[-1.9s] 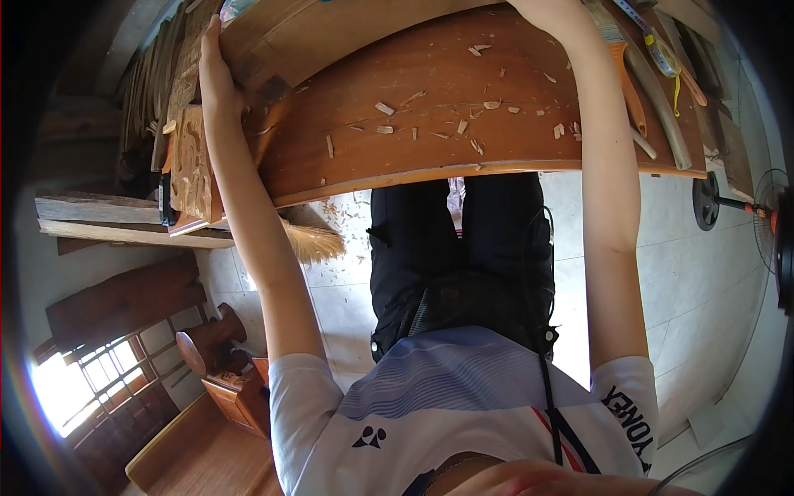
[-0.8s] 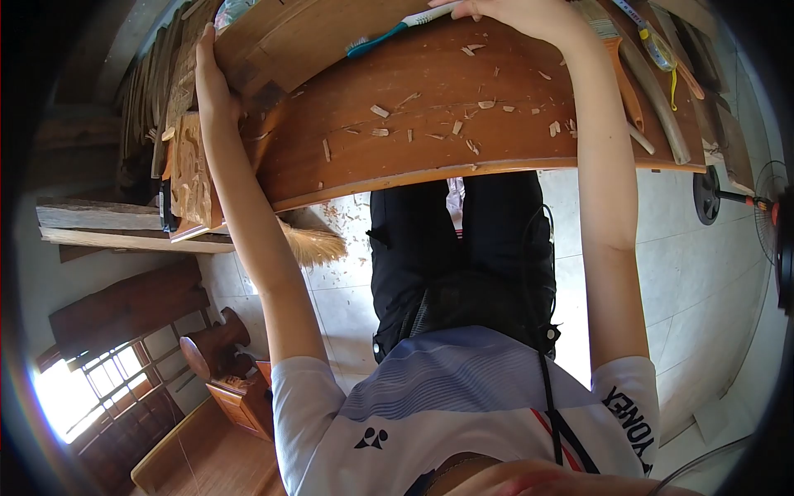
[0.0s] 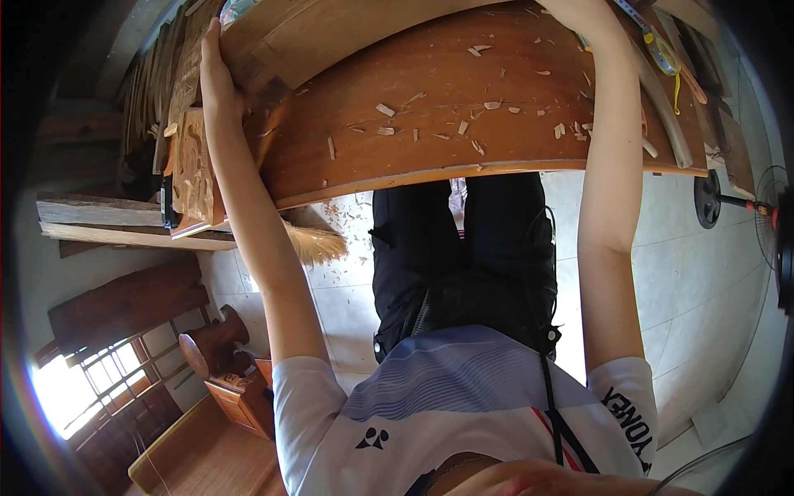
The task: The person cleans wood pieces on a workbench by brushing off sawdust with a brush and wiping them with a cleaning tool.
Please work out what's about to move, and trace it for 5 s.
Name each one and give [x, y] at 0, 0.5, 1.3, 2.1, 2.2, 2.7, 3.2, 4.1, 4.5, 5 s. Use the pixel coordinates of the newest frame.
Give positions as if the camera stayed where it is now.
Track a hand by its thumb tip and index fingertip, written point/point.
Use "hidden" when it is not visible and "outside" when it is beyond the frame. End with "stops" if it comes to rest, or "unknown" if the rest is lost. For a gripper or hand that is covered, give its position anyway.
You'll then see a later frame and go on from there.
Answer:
teal and white toothbrush: [431, 12] [439, 4] hidden hidden hidden outside outside [635, 2] [575, 1] outside
right hand: outside outside outside outside outside outside outside outside [602, 5]/outside [609, 4]/outside

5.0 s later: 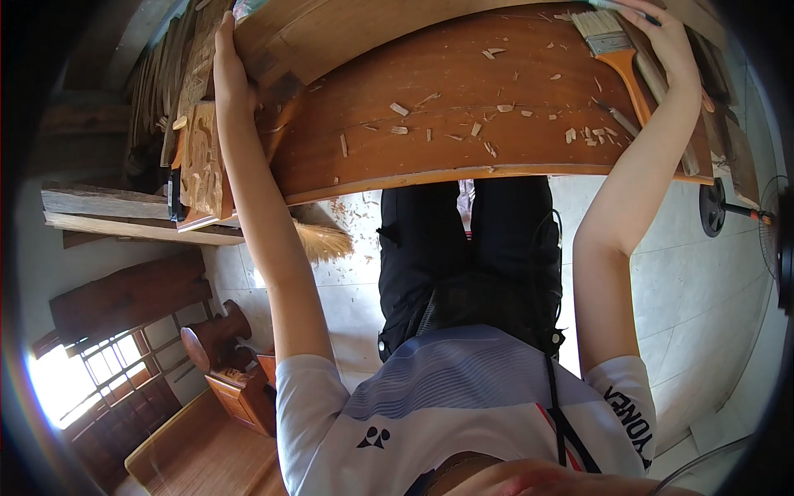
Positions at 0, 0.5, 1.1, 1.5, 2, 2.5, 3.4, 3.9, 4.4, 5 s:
long wooden plank: [365, 21] [365, 19] [366, 19] [367, 21] [367, 23] [374, 23] [346, 1] outside outside hidden
teal and white toothbrush: [605, 5] [577, 4] [631, 6] [616, 5] [597, 4] outside outside hidden outside hidden
left hand: [222, 17]/[247, 16] [225, 13]/[244, 16] [225, 15]/[247, 18] [231, 19]/[247, 21] [234, 19]/[252, 20] [249, 28]/[253, 23] [150, 18]/[185, 12] unknown
right hand: [621, 11]/[616, 0] [600, 5]/outside outside outside outside outside [426, 45]/outside outside unknown

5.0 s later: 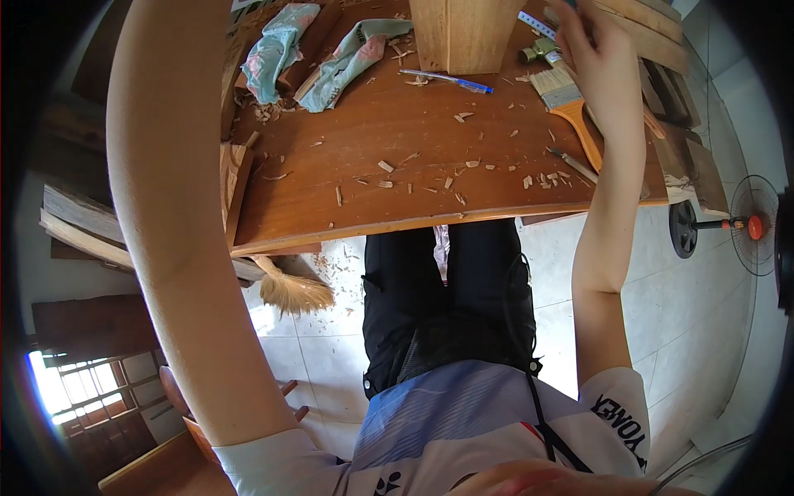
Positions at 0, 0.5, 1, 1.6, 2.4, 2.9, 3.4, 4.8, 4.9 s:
teal and white toothbrush: [571, 6] hidden hidden [551, 7] [538, 26] [506, 59] [501, 59] [542, 13] [516, 20]
right hand: outside/[559, 8] outside outside [559, 25]/[548, 9] [535, 51]/[535, 48] [515, 87]/[522, 87] [507, 88]/[514, 94] [532, 33]/[526, 26] [511, 26]/[514, 18]

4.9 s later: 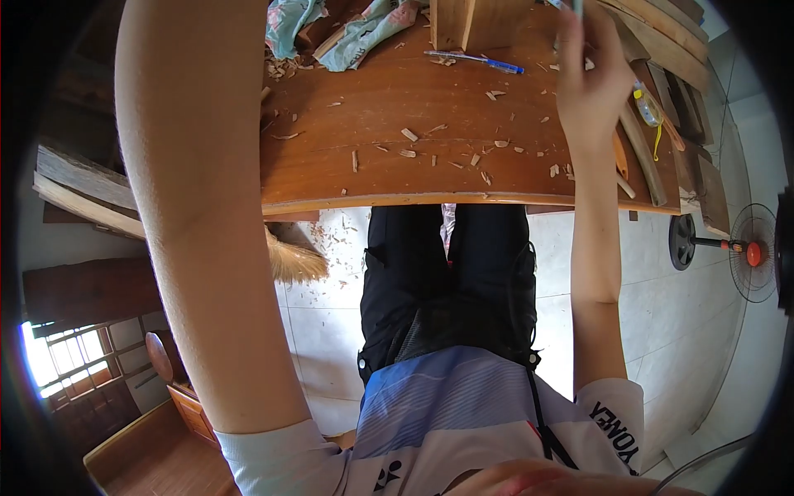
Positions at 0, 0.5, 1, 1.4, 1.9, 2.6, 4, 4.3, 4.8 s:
teal and white toothbrush: [577, 9] [590, 13] [566, 11] [573, 11] [562, 10] [524, 20] [416, 61] [503, 43] [516, 47]
blue ballpoint pen: [476, 58] [476, 58] [476, 58] [476, 58] [476, 58] [476, 58] [476, 58] [489, 63] [508, 72]
right hand: [571, 13]/[574, 7] [597, 27]/[590, 18] [578, 22]/[579, 29] [555, 15]/[564, 27] [573, 27]/[571, 38] [531, 35]/[533, 60] [431, 86]/[451, 99] [512, 68]/[521, 73] [506, 76]/[530, 79]

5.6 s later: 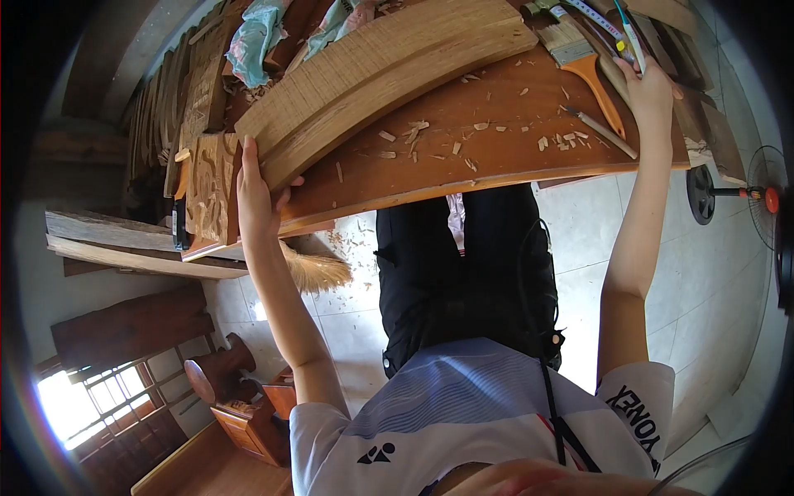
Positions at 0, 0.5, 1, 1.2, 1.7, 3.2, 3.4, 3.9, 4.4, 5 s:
long wooden plank: [385, 72] [393, 71] [403, 70] [412, 68] [410, 66] [402, 84] [404, 85] [405, 89] [408, 85] [400, 84]
teal and white toothbrush: [631, 35] [611, 43] stops
orange-handled paintbrush: [581, 66] [581, 66] [591, 61] [606, 42] outside [424, 37] [403, 44] [333, 74] [345, 71] [428, 40]
left hand: [246, 137]/[277, 146] [271, 134]/[278, 155] [281, 150]/[287, 125] [289, 153]/[300, 132] [292, 27]/[302, 45] [322, 76]/[322, 83] [318, 76]/[318, 78] [308, 84]/[319, 75] [309, 81]/[324, 62] [330, 77]/[362, 45]
right hand: [620, 58]/[636, 69] [610, 57]/[628, 57] [601, 80]/[612, 77] [622, 63]/[627, 52] outside outside outside [322, 9]/[337, 29] [309, 10]/[328, 29] outside

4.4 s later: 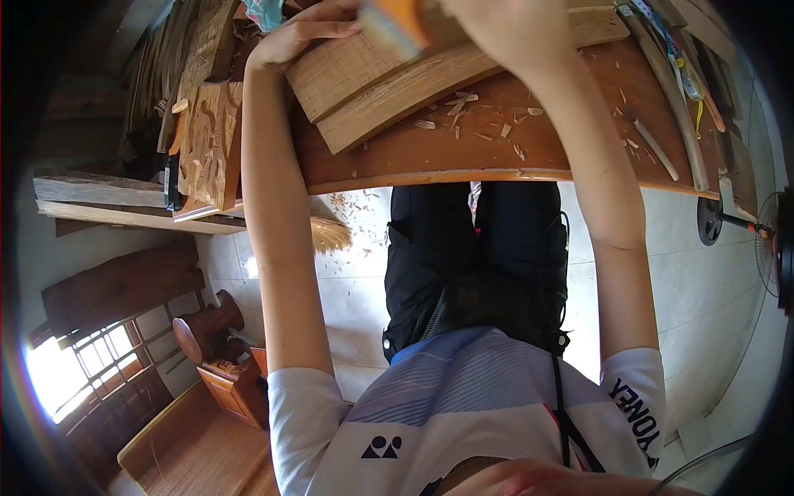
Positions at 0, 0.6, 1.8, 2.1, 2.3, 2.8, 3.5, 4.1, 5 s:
long wooden plank: [453, 50] [453, 47] [451, 52] [450, 48] [452, 50] [446, 46] [475, 42] [457, 34] [457, 31]
orange-handled paintbrush: [399, 17] [507, 5] [460, 12] [522, 8] [409, 21] hidden hidden [517, 13] [487, 13]
left hand: [335, 30]/[355, 11] [370, 24]/outside [306, 59]/[318, 40] [325, 51]/[336, 33] [323, 51]/[340, 27] [336, 51]/[372, 14] [368, 95]/[367, 13] [327, 62]/[323, 3] [302, 69]/[296, 20]

